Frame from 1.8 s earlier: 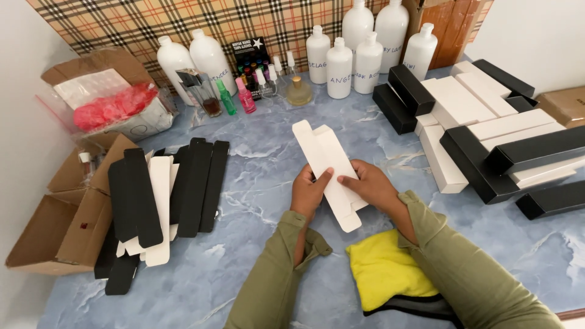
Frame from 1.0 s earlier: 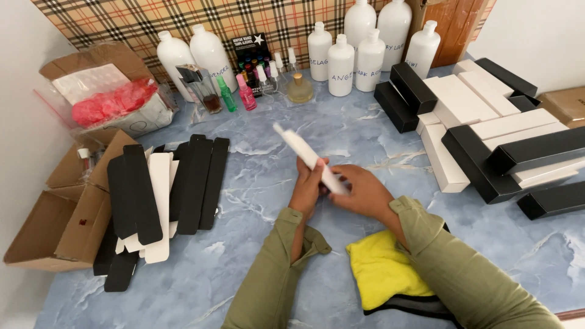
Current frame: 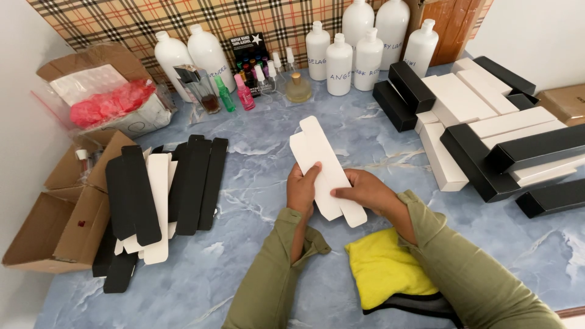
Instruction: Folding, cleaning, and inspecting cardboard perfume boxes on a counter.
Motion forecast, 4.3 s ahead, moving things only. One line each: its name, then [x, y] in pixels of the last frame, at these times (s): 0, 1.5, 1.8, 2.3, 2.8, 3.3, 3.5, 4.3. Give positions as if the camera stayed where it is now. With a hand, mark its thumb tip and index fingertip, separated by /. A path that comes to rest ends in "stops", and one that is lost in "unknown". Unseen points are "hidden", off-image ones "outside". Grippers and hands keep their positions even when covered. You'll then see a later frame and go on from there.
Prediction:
white cardboard perfume box: [324, 171] [345, 198] [348, 200] [341, 175] [330, 160] [321, 148] [321, 149] [330, 155]
left hand: [320, 162]/[317, 162] [333, 170]/[333, 176] [341, 173]/[341, 179] [325, 158]/[329, 162] [323, 160]/[324, 155] [326, 163]/[320, 150] [330, 164]/[322, 152] [326, 167]/[326, 157]
right hand: [331, 191]/[330, 184] [341, 174]/[342, 173] [347, 166]/[346, 166] [342, 171]/[344, 171] [341, 173]/[342, 159] [341, 172]/[354, 148] [332, 186]/[341, 156] [345, 174]/[344, 164]

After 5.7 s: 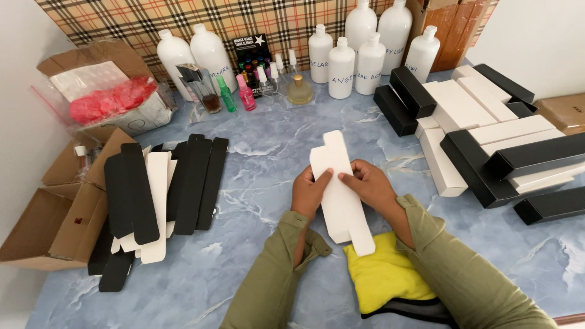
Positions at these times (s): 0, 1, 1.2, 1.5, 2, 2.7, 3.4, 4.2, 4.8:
white cardboard perfume box: [339, 194] [345, 176] [327, 169] [319, 163] [327, 169] [328, 181] [346, 185] [328, 167] [340, 157]
left hand: [331, 171]/[328, 173] [345, 177]/[339, 172] [329, 171]/[322, 163] [321, 160]/[311, 154] [332, 166]/[320, 157] [321, 162]/[320, 163] [340, 173]/[341, 172] [331, 169]/[323, 158] [342, 180]/[327, 151]
right hand: [341, 175]/[346, 177] [348, 165]/[350, 165] [338, 176]/[350, 154] [324, 194]/[330, 167] [340, 173]/[337, 166] [338, 187]/[339, 183] [351, 169]/[354, 165] [343, 176]/[346, 171] [352, 169]/[354, 167]

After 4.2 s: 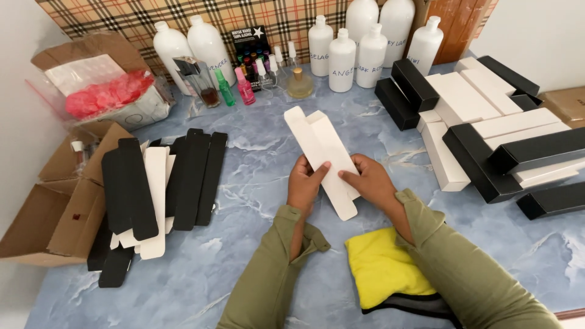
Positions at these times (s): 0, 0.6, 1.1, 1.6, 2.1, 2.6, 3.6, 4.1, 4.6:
white cardboard perfume box: [325, 161] [338, 151] [334, 171] [339, 168] [341, 168] [345, 173] [331, 145] [336, 151] [334, 151]
left hand: [329, 163]/[321, 153] [340, 174]/[325, 146] [333, 169]/[326, 153] [336, 169]/[332, 146] [340, 169]/[320, 146] [341, 170]/[331, 152] [323, 160]/[327, 144] [327, 164]/[304, 142] [333, 173]/[313, 145]
right hand: [341, 171]/[343, 165] [350, 163]/[352, 161] [344, 167]/[344, 159] [341, 167]/[346, 145] [346, 164]/[350, 161] [349, 162]/[354, 158] [341, 161]/[334, 154] [348, 156]/[341, 156] [348, 162]/[344, 161]

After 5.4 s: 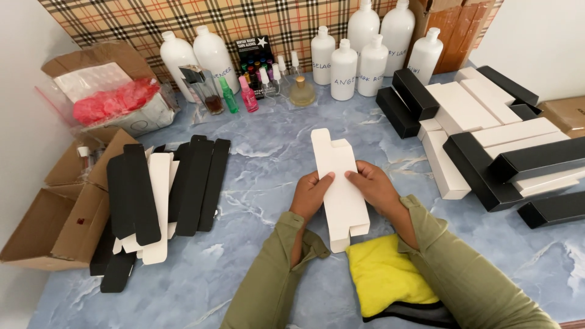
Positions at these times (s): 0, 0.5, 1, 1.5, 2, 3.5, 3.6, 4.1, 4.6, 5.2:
white cardboard perfume box: [341, 189] [344, 185] [334, 171] [340, 174] [340, 181] [340, 183] [342, 184] [341, 187] [339, 185] [345, 188]
yellow and gray cleaning cloth: [400, 278] [400, 278] [400, 278] [400, 278] [412, 265] [366, 190] [372, 204] [366, 189] [356, 161] [384, 216]
left hand: [334, 174]/[335, 184] [342, 180]/[339, 179] [333, 171]/[313, 154] [345, 186]/[317, 156] [339, 188]/[341, 190] [351, 239]/[349, 219] [353, 241]/[349, 225] [357, 244]/[351, 220] [357, 242]/[350, 218] [359, 244]/[351, 226]
right hand: [347, 173]/[345, 174] [352, 168]/[351, 171] [347, 175]/[349, 169] [360, 175]/[366, 142] [390, 309]/[366, 271] [345, 197]/[338, 183] [349, 211]/[341, 196] [342, 192]/[338, 179] [333, 158]/[332, 147] [360, 219]/[356, 206]

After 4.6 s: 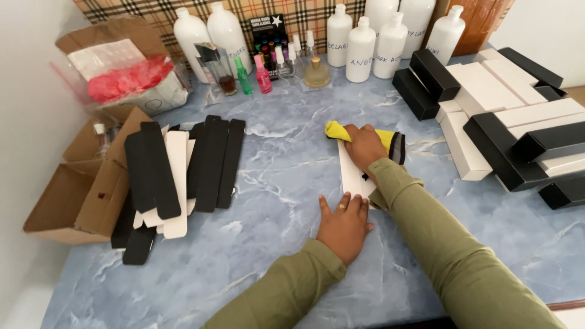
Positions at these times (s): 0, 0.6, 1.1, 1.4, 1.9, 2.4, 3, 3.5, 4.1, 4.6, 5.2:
white cardboard perfume box: [355, 168] [361, 171] [363, 169] [364, 158] [369, 172] [367, 181] [366, 182] [359, 170] [356, 157] [358, 147] [355, 147]
yellow and gray cleaning cloth: [369, 146] [399, 202] [401, 191] [390, 195] [413, 176] [384, 169] [384, 164] [437, 237] [427, 242] stops
left hand: [372, 226]/[365, 201] [374, 228]/[366, 209] [372, 224]/[347, 191] [374, 208]/[356, 167] [382, 239]/[373, 195] [386, 250]/[371, 208] [383, 232]/[371, 207] [365, 212]/[365, 198] [351, 165]/[343, 147] [347, 155]/[344, 138] [362, 159]/[349, 143]
right hand: [346, 142]/[345, 132] [375, 203]/[371, 190] [387, 180]/[387, 168] [370, 194]/[367, 180] [409, 176]/[418, 159] [365, 178]/[356, 162] [364, 173]/[355, 154] [411, 263]/[393, 232] [351, 163]/[363, 141] [367, 155]/[371, 130] [362, 155]/[363, 144]

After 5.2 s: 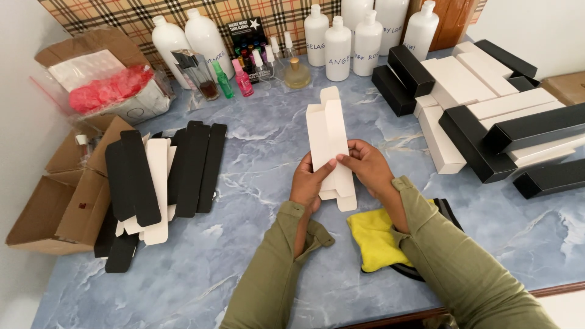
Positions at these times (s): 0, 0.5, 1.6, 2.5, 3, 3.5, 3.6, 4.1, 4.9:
white cardboard perfume box: [330, 149] [332, 151] [322, 150] [322, 150] [324, 149] [326, 151] [328, 152] [331, 167] [336, 158]
left hand: [336, 160]/[325, 145] [332, 159]/[326, 152] [322, 155]/[330, 154] [318, 154]/[328, 151] [322, 155]/[317, 142] [327, 158]/[328, 152] stops
right hand: [336, 156]/[338, 145] [338, 157]/[340, 150] [332, 164]/[330, 142] [333, 159]/[338, 135] [330, 161]/[334, 142] [331, 166]/[337, 141] [332, 165]/[338, 141] [333, 164]/[335, 160] [340, 154]/[344, 152]

